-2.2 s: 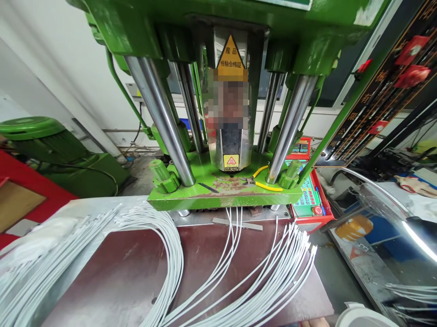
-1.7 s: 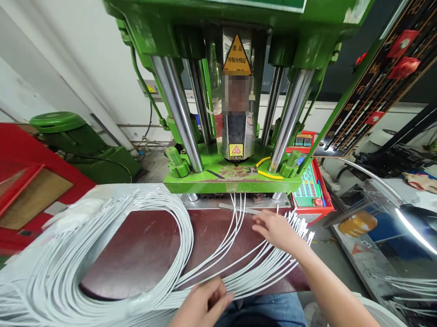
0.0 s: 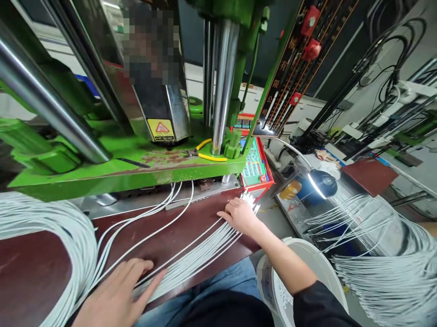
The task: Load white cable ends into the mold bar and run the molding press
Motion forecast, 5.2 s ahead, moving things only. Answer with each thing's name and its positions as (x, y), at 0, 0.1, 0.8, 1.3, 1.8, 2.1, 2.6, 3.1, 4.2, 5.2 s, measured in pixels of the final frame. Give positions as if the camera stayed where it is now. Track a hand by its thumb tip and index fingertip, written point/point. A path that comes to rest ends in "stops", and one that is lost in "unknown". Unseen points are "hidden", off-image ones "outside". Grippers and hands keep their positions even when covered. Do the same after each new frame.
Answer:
bunch of four white cables: hidden hidden hidden hidden (211, 219) (205, 218) (199, 223) (204, 216) (227, 252) (231, 262)
right hand: (218, 214)/(228, 214) (224, 212)/(231, 213) (238, 233)/(244, 233) (276, 207)/(276, 200) (197, 246)/(191, 245) (188, 245)/(182, 242) (198, 251)/(193, 250) (209, 236)/(211, 233) (218, 226)/(205, 249) (222, 217)/(207, 220)

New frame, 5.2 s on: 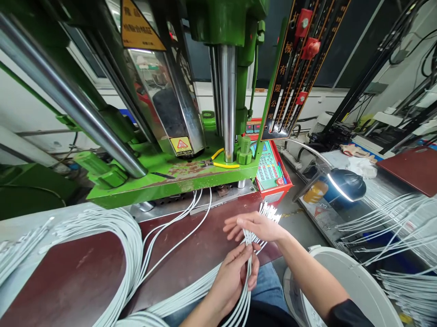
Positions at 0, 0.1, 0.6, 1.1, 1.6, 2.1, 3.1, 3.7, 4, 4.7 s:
metal mold bar: (207, 206) (207, 206) (207, 206) (242, 205) (235, 219) (230, 224) (231, 227) (237, 225) (238, 228) (236, 221)
bunch of four white cables: (249, 268) (250, 273) (234, 270) (232, 271) (235, 272) (235, 275) (236, 273) (234, 271) (234, 270) (239, 264)
left hand: (254, 244)/(260, 250) (252, 243)/(257, 250) (230, 251)/(236, 250) (232, 246)/(232, 257) (243, 248)/(242, 259) (245, 249)/(241, 263) (241, 247)/(241, 259) (233, 246)/(234, 253) (232, 244)/(235, 254) (226, 244)/(230, 246)
right hand: (237, 222)/(224, 225) (233, 232)/(222, 237) (214, 209)/(215, 203) (247, 210)/(249, 207) (238, 220)/(230, 214) (234, 226)/(226, 219) (234, 229)/(226, 222) (238, 225)/(229, 220) (236, 226)/(227, 220) (238, 222)/(229, 219)

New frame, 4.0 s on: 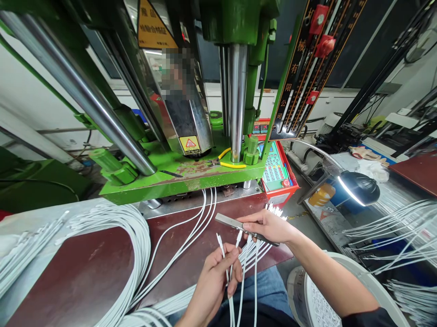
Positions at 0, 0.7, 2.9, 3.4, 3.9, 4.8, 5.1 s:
metal mold bar: (244, 228) (242, 221) (227, 223) stops
metal mold bar: hidden hidden hidden hidden (189, 186) (207, 235) (205, 239)
bunch of four white cables: (195, 229) (195, 229) (193, 210) (189, 207) (193, 224) (221, 307) (218, 315)
bunch of four white cables: (239, 271) (244, 265) (237, 254) stops
white plastic runner scrap: hidden hidden hidden hidden (196, 187) (212, 245) (211, 250)
left hand: (238, 245)/(240, 255) (232, 244)/(236, 246) (204, 184)/(211, 185) (201, 185)/(207, 185) (208, 214)/(219, 219) (185, 229)/(198, 231) (187, 231)/(200, 233)

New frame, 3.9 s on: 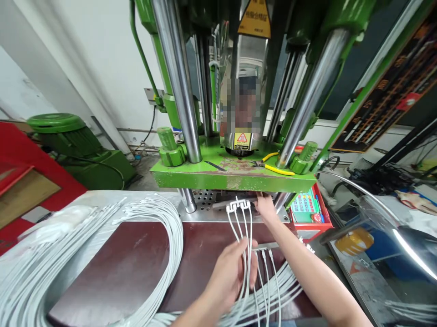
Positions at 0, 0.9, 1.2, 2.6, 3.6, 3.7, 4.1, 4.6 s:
metal mold bar: (232, 203) (257, 270) (255, 275) (310, 291) (309, 261) (302, 249) (250, 239) (231, 227)
bunch of four white cables: (246, 245) outside outside outside outside outside hidden (164, 222)
white plastic runner scrap: (238, 204) (254, 273) (253, 277) outside hidden hidden hidden hidden
left hand: (247, 235)/(255, 243) (234, 247)/(240, 252) (235, 250)/(242, 255) (283, 254)/(286, 269) outside outside (41, 314)/(88, 285) (172, 223)/(166, 219)
right hand: (258, 188)/(251, 197) (271, 276)/(262, 251) (279, 276)/(268, 258) outside (301, 252)/(293, 253) (299, 241)/(293, 246) (254, 233)/(256, 239) (234, 229)/(237, 224)

